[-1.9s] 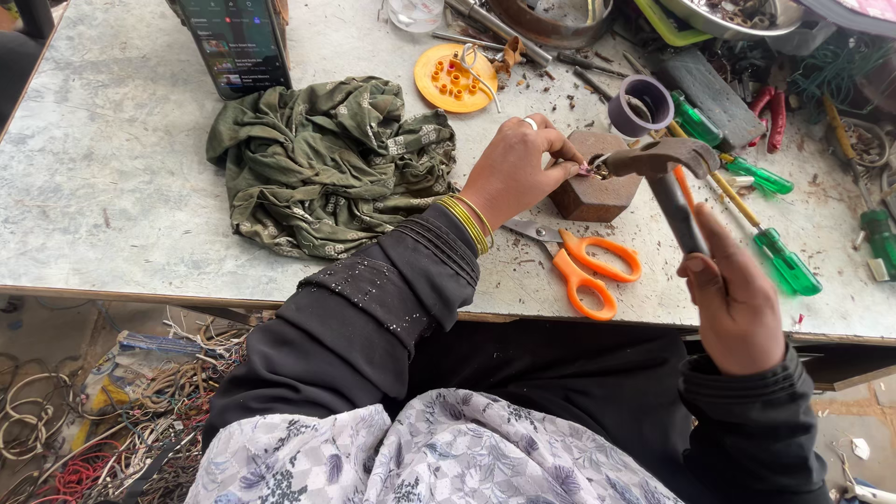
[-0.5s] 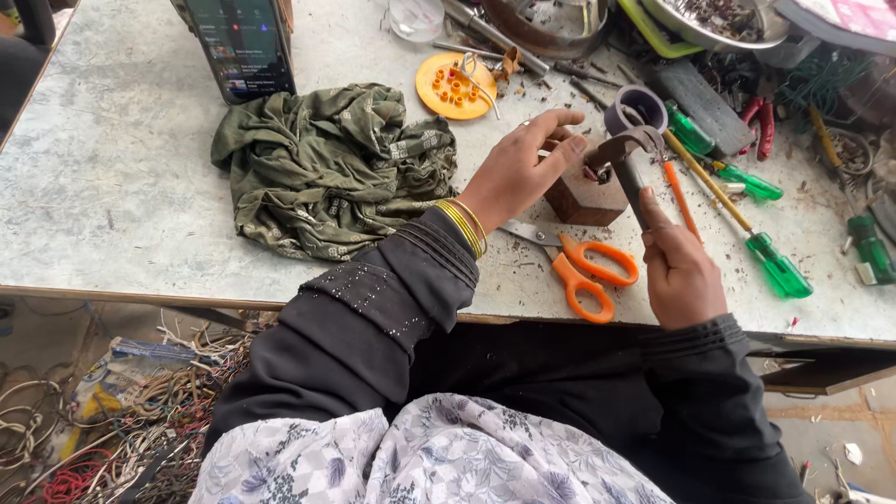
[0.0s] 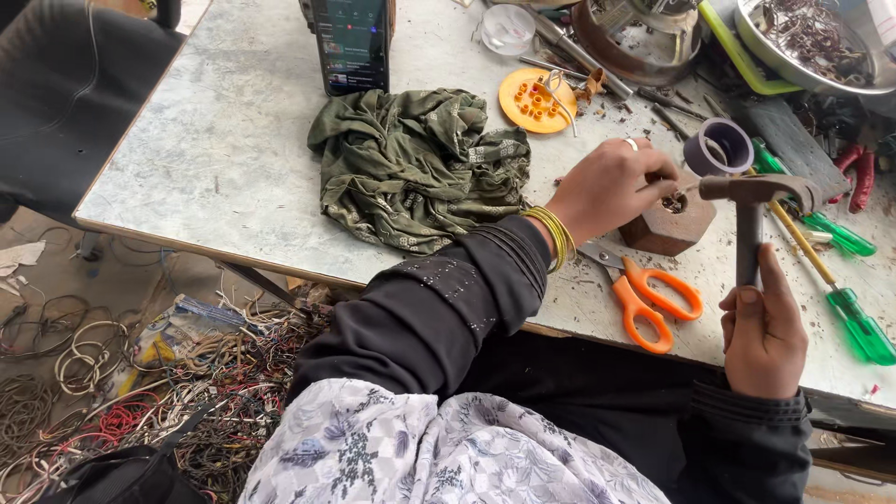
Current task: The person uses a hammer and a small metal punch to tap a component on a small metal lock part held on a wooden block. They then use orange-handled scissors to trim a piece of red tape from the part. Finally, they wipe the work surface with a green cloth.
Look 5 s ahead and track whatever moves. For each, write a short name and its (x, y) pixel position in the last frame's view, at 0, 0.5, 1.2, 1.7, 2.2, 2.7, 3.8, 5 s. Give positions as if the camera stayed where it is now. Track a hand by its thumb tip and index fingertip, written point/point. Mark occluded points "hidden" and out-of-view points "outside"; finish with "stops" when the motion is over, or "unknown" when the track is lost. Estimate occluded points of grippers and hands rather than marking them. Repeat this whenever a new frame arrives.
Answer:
claw hammer with dark handle: (749, 238) (721, 246) (772, 226) (703, 219) (806, 201) (782, 203) (830, 226) (830, 226)
small metal pin with pink plastic bit: (661, 193) (653, 192) (649, 191) (651, 189) (652, 187) (651, 189) (657, 177) (662, 163)
left hand: (672, 188)/(667, 181) (647, 197)/(640, 188) (638, 193)/(632, 188) (638, 193)/(634, 186) (640, 195)/(630, 164) (636, 198)/(626, 166) (644, 175)/(656, 166) (659, 150)/(659, 151)
right hand: (746, 292)/(764, 250) (733, 307)/(739, 261) (765, 288)/(744, 271) (730, 290)/(727, 230) (800, 281)/(795, 243) (748, 289)/(757, 257) (678, 219)/(702, 165) (695, 181)/(682, 181)

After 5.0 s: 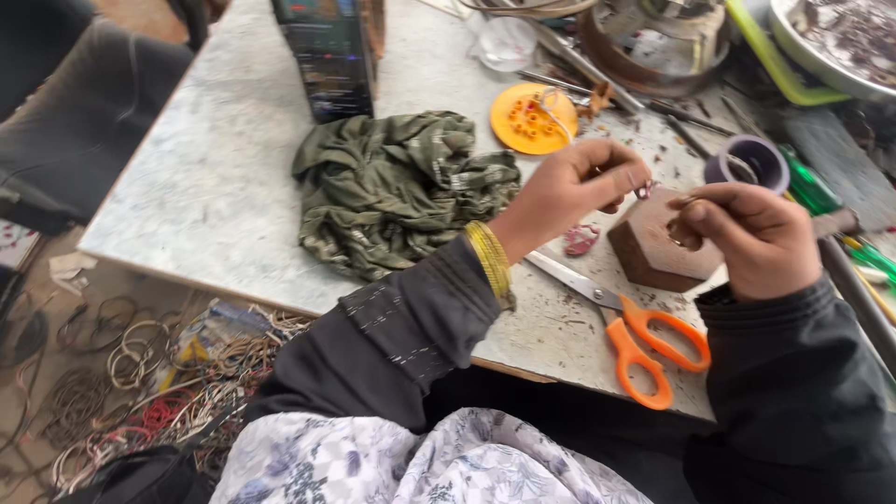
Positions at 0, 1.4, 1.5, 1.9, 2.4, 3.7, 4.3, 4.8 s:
small metal pin with pink plastic bit: (647, 189) (665, 194) (665, 194) (656, 196) (661, 192) stops
left hand: (641, 176)/(646, 174) (652, 205)/(656, 191) (653, 209)/(656, 191) (651, 196)/(633, 197) (651, 196)/(654, 189) (659, 204)/(652, 210) (657, 198)/(651, 192) (648, 196)/(662, 187)
right hand: (691, 207)/(677, 206) (667, 205)/(673, 196) (666, 202)/(671, 195) (658, 205)/(666, 194) (662, 204)/(671, 199) (672, 213)/(679, 209) (656, 219)/(681, 205) (681, 206)/(689, 204)

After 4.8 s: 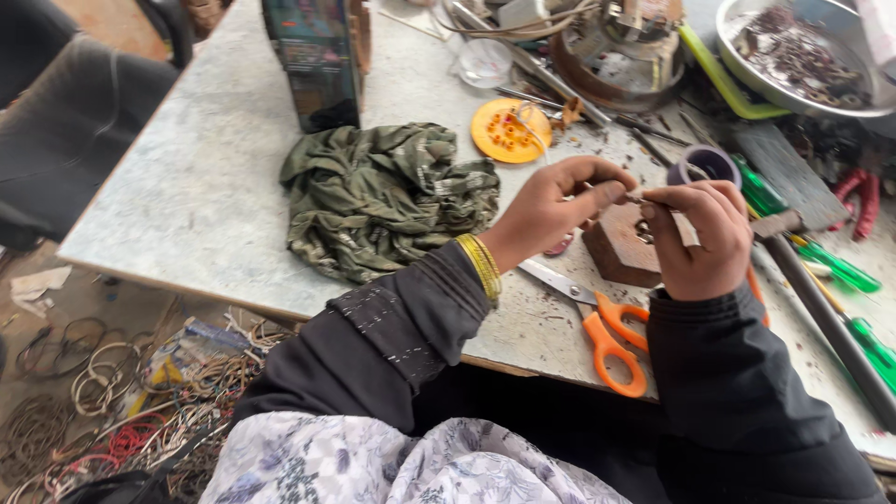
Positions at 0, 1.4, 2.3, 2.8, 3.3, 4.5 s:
claw hammer with dark handle: (819, 308) (819, 308) (819, 308) (819, 308) (819, 308) (830, 266)
small metal pin with pink plastic bit: (634, 197) (634, 197) (650, 203) (642, 195) (633, 187) (599, 215)
left hand: (618, 196)/(631, 188) (620, 199)/(623, 200) (628, 208)/(640, 187) (630, 210)/(636, 194) (619, 204)/(617, 187) (588, 210)/(590, 204)
right hand: (649, 205)/(656, 202) (634, 216)/(648, 197) (665, 215)/(677, 202) (642, 219)/(655, 194) (657, 207)/(669, 197) (819, 305)/(840, 276)

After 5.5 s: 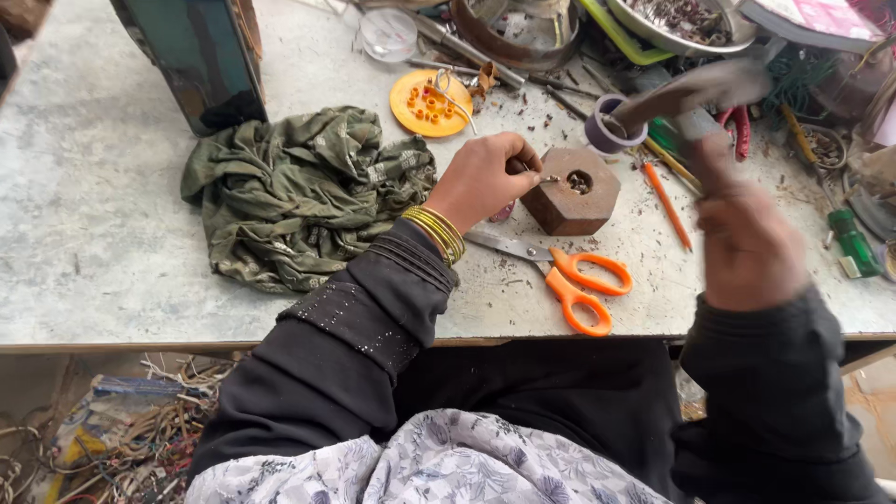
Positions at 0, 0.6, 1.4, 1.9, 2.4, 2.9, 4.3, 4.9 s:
claw hammer with dark handle: (711, 151) (610, 186) (697, 166) (608, 197) (715, 210) (741, 234) stops
small metal pin with pink plastic bit: (549, 179) (549, 180) (552, 178) (550, 178) (553, 141) (566, 151) (597, 162) (566, 88)
left hand: (535, 176)/(532, 167) (537, 175)/(534, 165) (538, 175)/(535, 168) (538, 178)/(534, 167) (533, 142)/(531, 140) (543, 152)/(556, 149) (595, 173)/(590, 161) (545, 104)/(552, 90)
right hand: (692, 204)/(696, 179) (639, 235)/(629, 187) (689, 215)/(690, 155) (640, 236)/(636, 200) (714, 229)/(720, 195) (581, 172)/(582, 148) (604, 173)/(602, 162) (628, 138)/(618, 117)

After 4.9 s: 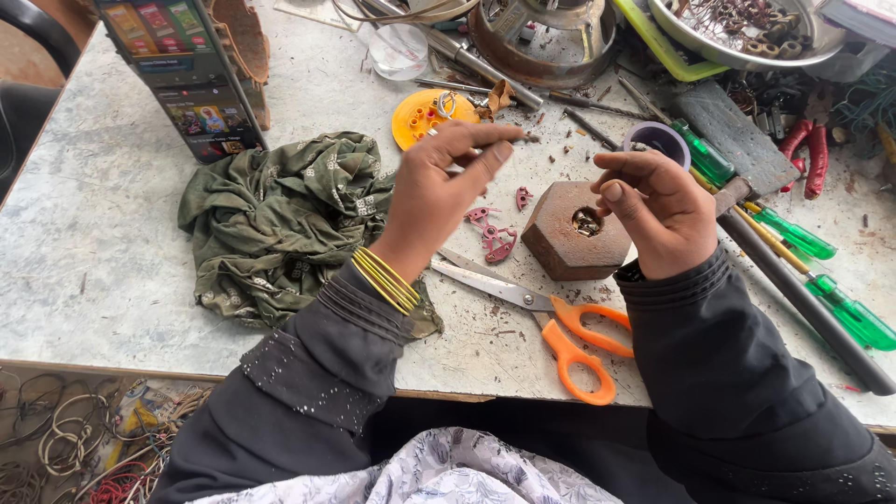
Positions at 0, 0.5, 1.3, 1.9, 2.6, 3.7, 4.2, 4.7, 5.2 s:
small metal pin with pink plastic bit: (529, 137) outside hidden hidden hidden hidden hidden hidden hidden
pink perforated plastic piece: (493, 237) (493, 237) (493, 237) (541, 197) (559, 231) (538, 216) (539, 218) (541, 234) (544, 242)
left hand: (505, 155)/(515, 139) outside (513, 219)/(518, 196) (522, 215)/(506, 203) (534, 216)/(544, 207) (550, 224)/(541, 209) (545, 230)/(532, 224) (550, 239)/(527, 214) (551, 239)/(537, 205)
right hand: (610, 187)/(603, 163) (626, 172)/(627, 151) (623, 175)/(618, 159) (586, 217)/(585, 192) (585, 241)/(576, 214) (578, 231)/(561, 215) (588, 226)/(577, 209) (679, 154)/(680, 142) (610, 178)/(616, 158)

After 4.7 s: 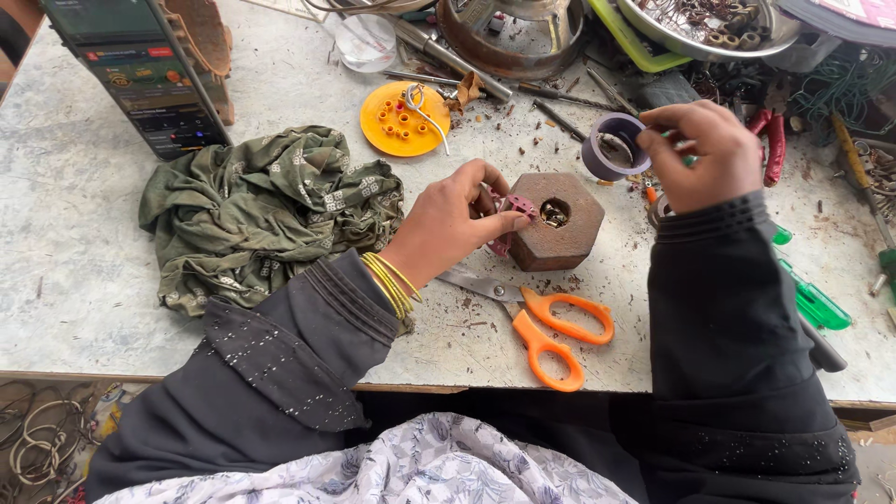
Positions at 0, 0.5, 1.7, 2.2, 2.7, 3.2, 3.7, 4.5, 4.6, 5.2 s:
pink perforated plastic piece: (512, 217) (515, 226) (514, 227) (514, 227) (514, 227) (500, 234) (499, 236) (471, 233) stops
yellow plastic disc with white wire: (405, 119) (405, 119) (405, 119) (405, 119) (408, 117) (411, 128) (420, 138) (436, 142) stops
left hand: (522, 222)/(499, 197) (523, 222)/(509, 187) (405, 120)/(414, 95) (400, 79)/(409, 63) (404, 73)/(400, 65) (400, 85)/(394, 83) (404, 94)/(395, 94) (421, 95)/(409, 88) (412, 80)/(409, 76) (402, 66)/(403, 55)
right hand: (648, 135)/(648, 123) (580, 160)/(585, 139) (672, 136)/(663, 130) (678, 131)/(670, 127) (684, 131)/(680, 125) (540, 233)/(529, 211) (539, 234)/(527, 213) (541, 230)/(525, 205) (540, 231)/(523, 208) (540, 213)/(530, 190)

